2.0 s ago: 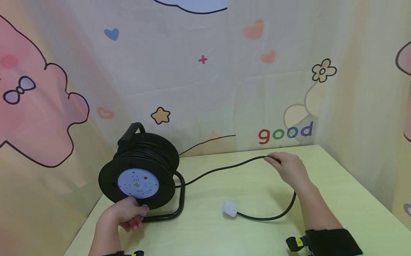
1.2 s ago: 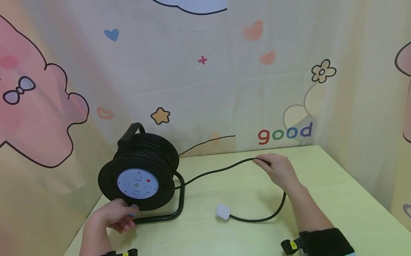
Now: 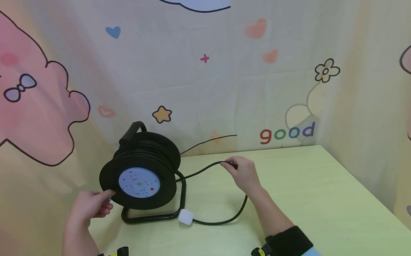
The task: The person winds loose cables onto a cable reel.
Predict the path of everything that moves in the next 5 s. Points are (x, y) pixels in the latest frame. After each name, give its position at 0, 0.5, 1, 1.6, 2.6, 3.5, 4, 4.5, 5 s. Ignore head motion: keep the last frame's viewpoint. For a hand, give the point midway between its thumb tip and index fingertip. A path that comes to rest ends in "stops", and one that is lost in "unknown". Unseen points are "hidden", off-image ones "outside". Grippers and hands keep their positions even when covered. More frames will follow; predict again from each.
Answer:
black power cable with white plug: (231, 164) (217, 172) (214, 174) (236, 168) (261, 160) (244, 163) (230, 166) (211, 173) (209, 175)
left hand: (123, 192) (118, 177) (118, 172) (118, 172) (118, 172) (127, 165) (144, 164) (167, 177) (171, 179)
right hand: (224, 163) (208, 168) (206, 170) (228, 167) (259, 159) (241, 163) (227, 164) (209, 171) (208, 173)

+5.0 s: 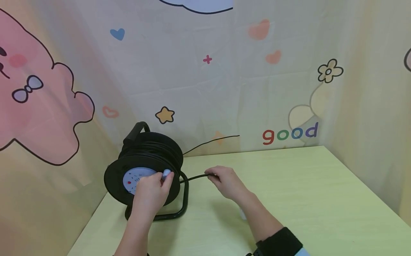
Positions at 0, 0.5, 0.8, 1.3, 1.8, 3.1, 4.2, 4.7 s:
black power cable with white plug: (212, 175) (228, 174) (227, 175) (228, 179) (228, 177) (214, 182) (189, 192) (185, 196)
left hand: (174, 178) (175, 179) (174, 179) (175, 178) (176, 179) (178, 194) (150, 207) (143, 206)
right hand: (210, 173) (229, 175) (240, 173) (254, 174) (256, 171) (236, 173) (198, 186) (194, 191)

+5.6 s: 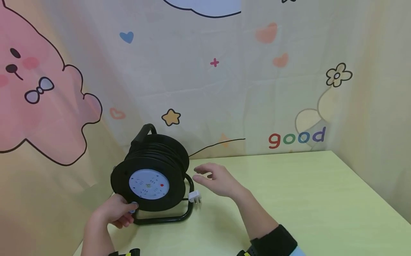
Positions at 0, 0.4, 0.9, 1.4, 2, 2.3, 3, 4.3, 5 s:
left hand: (143, 206) (135, 201) (128, 189) (129, 175) (136, 167) (142, 165) (159, 168) (182, 187) (183, 193)
right hand: (198, 171) (198, 160) (197, 164) (193, 161) (193, 159) unknown

